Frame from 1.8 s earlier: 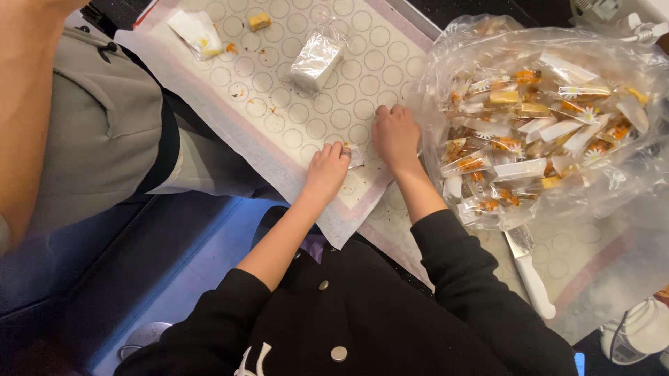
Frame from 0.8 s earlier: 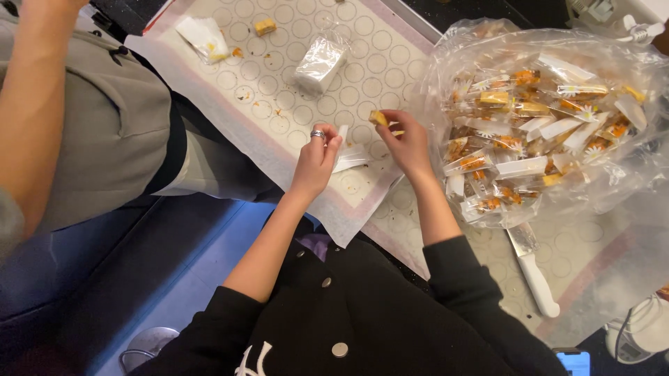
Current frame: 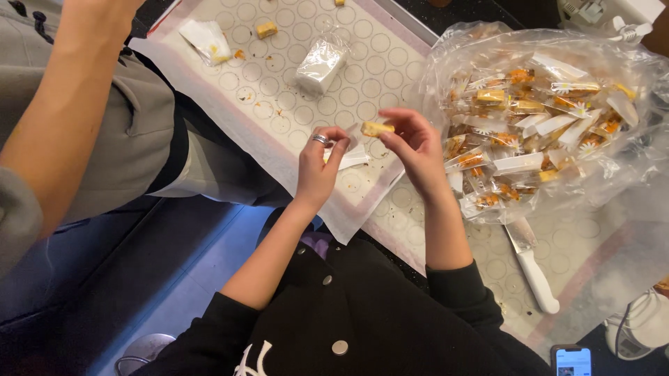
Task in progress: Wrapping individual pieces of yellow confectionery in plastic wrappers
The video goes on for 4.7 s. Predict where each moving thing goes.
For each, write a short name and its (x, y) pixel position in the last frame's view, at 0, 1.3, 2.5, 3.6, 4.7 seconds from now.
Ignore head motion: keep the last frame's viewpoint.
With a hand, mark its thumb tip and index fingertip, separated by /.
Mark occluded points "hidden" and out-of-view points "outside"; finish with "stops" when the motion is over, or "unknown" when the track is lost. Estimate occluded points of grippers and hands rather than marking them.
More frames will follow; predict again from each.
small plastic wrapper: (349, 137) (542, 95) hidden hidden hidden
yellow confectionery piece with orange filling: hidden (402, 129) (391, 128) (391, 100) (393, 137)
small plastic wrapper: hidden (357, 156) (352, 150) (373, 175) (366, 150)
left hand: (346, 140)/(345, 138) (352, 164)/(350, 158) (349, 148)/(347, 146) (374, 160)/(378, 160) (359, 146)/(362, 148)
right hand: (379, 135)/(383, 109) (539, 111)/(565, 90) (397, 141)/(399, 126) (393, 114)/(409, 99) (404, 137)/(400, 117)

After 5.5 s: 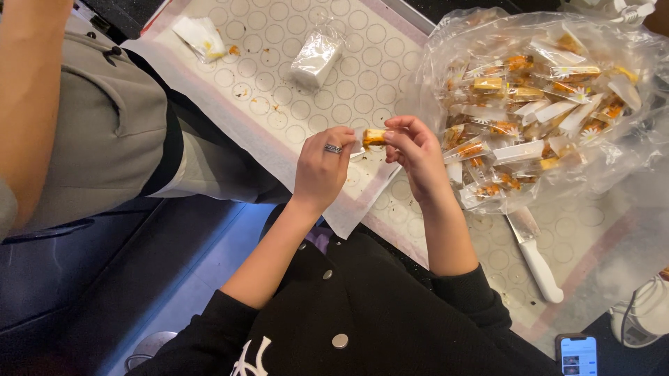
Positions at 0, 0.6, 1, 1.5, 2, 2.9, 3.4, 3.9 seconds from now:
yellow confectionery piece with orange filling: (374, 137) (371, 139) (368, 147) (358, 146) hidden hidden hidden hidden
small plastic wrapper: (358, 139) (352, 142) (355, 146) (352, 147) (369, 158) (391, 177) (435, 157) (565, 116)
left hand: (351, 140)/(351, 142) (348, 140)/(346, 140) (351, 145)/(352, 145) (349, 141)/(349, 143) (368, 155)/(369, 156) (398, 190)/(381, 169) (424, 191)/(411, 137) outside
right hand: (386, 134)/(389, 124) (372, 147)/(384, 135) (370, 154)/(373, 143) (370, 151)/(360, 143) (371, 157)/(374, 122) (390, 180)/(390, 134) (435, 166)/(443, 126) (597, 130)/(599, 113)

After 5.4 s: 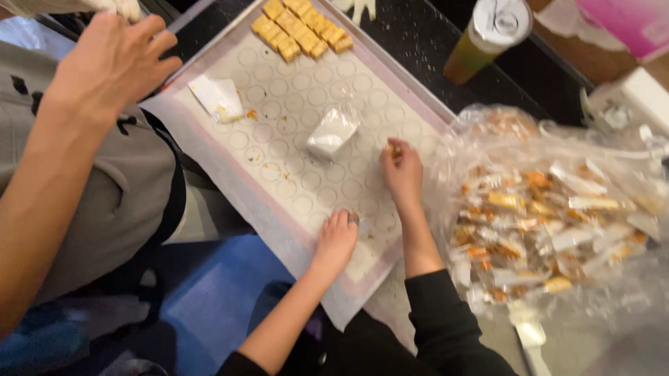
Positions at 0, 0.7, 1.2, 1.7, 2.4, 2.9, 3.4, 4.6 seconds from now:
yellow confectionery piece: (395, 153) (384, 206) (403, 247) (406, 249) (401, 266) (381, 282) hidden hidden
small plastic wrapper: (362, 223) (362, 223) (369, 230) (364, 225) (368, 252) (363, 255) hidden hidden
left hand: (351, 228)/(351, 228) (353, 230)/(353, 227) (362, 228)/(365, 224) (362, 225)/(359, 223) (359, 251)/(358, 252) (364, 258)/(361, 258) (393, 295)/(389, 293) (356, 233)/(359, 222)
right hand: (386, 151)/(389, 142) (383, 207)/(390, 195) (396, 244)/(406, 232) (398, 245)/(408, 234) (396, 260)/(409, 242) (380, 272)/(388, 260) (377, 278)/(385, 244) (385, 124)/(384, 112)

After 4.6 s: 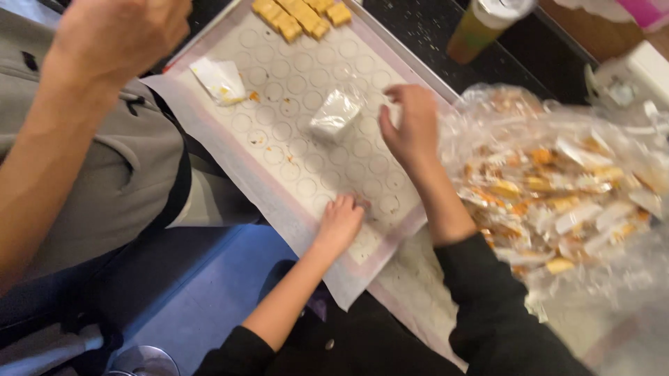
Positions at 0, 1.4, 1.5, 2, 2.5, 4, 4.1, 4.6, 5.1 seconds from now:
bunch of yellow confectionery pieces: hidden (324, 18) (325, 19) (329, 25) (386, 127) (386, 152) stops
yellow confectionery piece: hidden hidden hidden hidden hidden hidden hidden (381, 206) (359, 226)
small plastic wrapper: hidden hidden hidden hidden (341, 205) (343, 221) (342, 219) (345, 221) (351, 227)
left hand: (358, 219)/(360, 208) (369, 215)/(371, 211) (369, 216)/(370, 211) (358, 220)/(365, 211) (336, 201)/(339, 199) (331, 218)/(334, 217) (330, 217)/(331, 215) (340, 219)/(339, 220) (349, 224)/(348, 223)
right hand: (386, 107)/(385, 95) (322, 42)/(334, 12) (319, 43)/outside (322, 40)/(336, 7) (377, 135)/(401, 119) (392, 189)/(401, 165) (392, 192)/(407, 165) (381, 218)/(388, 199) (367, 235)/(366, 219)

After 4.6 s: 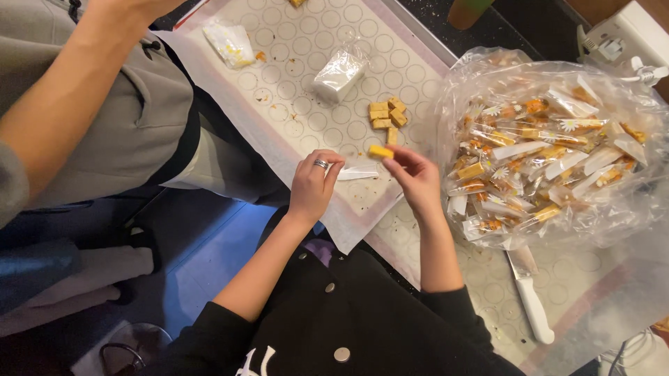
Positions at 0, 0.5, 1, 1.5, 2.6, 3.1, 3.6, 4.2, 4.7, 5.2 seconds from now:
yellow confectionery piece: (380, 153) (360, 166) (394, 160) (427, 155) hidden hidden hidden hidden hidden hidden
small plastic wrapper: (346, 164) (351, 167) (394, 166) (438, 165) hidden hidden hidden hidden hidden hidden
yellow confectionery piece: (392, 136) (392, 136) (392, 136) (392, 136) (394, 139) (391, 124) (381, 137) (366, 142) (366, 151) (339, 148)
small plastic wrapper: hidden hidden hidden (352, 167) (363, 164) (364, 156) (350, 138) (337, 146) (340, 150) (318, 143)
left hand: (341, 162)/(340, 163) (350, 165)/(349, 163) (380, 190)/(381, 187) (407, 199)/(411, 174) (355, 168)/(361, 162) (364, 160)/(371, 146) (342, 141)/(347, 134) (328, 144)/(331, 144) (327, 152)/(331, 152) (319, 144)/(322, 142)
right hand: (380, 162)/(387, 146) (367, 175)/(366, 158) (372, 188)/(382, 156) (441, 173)/(454, 145) (388, 144)/(399, 141) (388, 133)/(392, 131) (389, 139)/(385, 125) (370, 150)/(377, 129) (370, 156)/(376, 139) (337, 155)/(339, 133)

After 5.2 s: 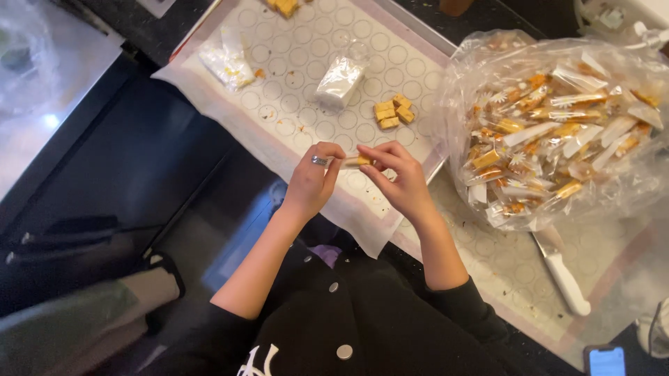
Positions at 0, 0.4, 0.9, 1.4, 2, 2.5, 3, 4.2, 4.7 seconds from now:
small plastic wrapper: (343, 163) (336, 127) (417, 118) hidden hidden hidden hidden hidden hidden
small plastic wrapper: hidden hidden hidden (224, 36) (237, 17) (239, 19) (293, 92) (282, 109) (288, 95)
yellow confectionery piece: hidden hidden hidden hidden (398, 106) (402, 116) (379, 123) (315, 40) (320, 43)
left hand: (338, 159)/(342, 157) (336, 132)/(334, 129) (263, 83)/(270, 65) (220, 50)/(220, 48) (238, 31)/(228, 15) (252, 34)/(246, 31) (299, 104)/(297, 96) (298, 102)/(307, 103) (291, 82)/(293, 82)
right hand: (358, 168)/(358, 146) (348, 145)/(364, 113) (456, 149)/(463, 123) (380, 102)/(389, 97) (387, 128)/(394, 121) (402, 132)/(413, 113) (371, 130)/(383, 131) (312, 51)/(327, 45) (321, 56)/(334, 46)

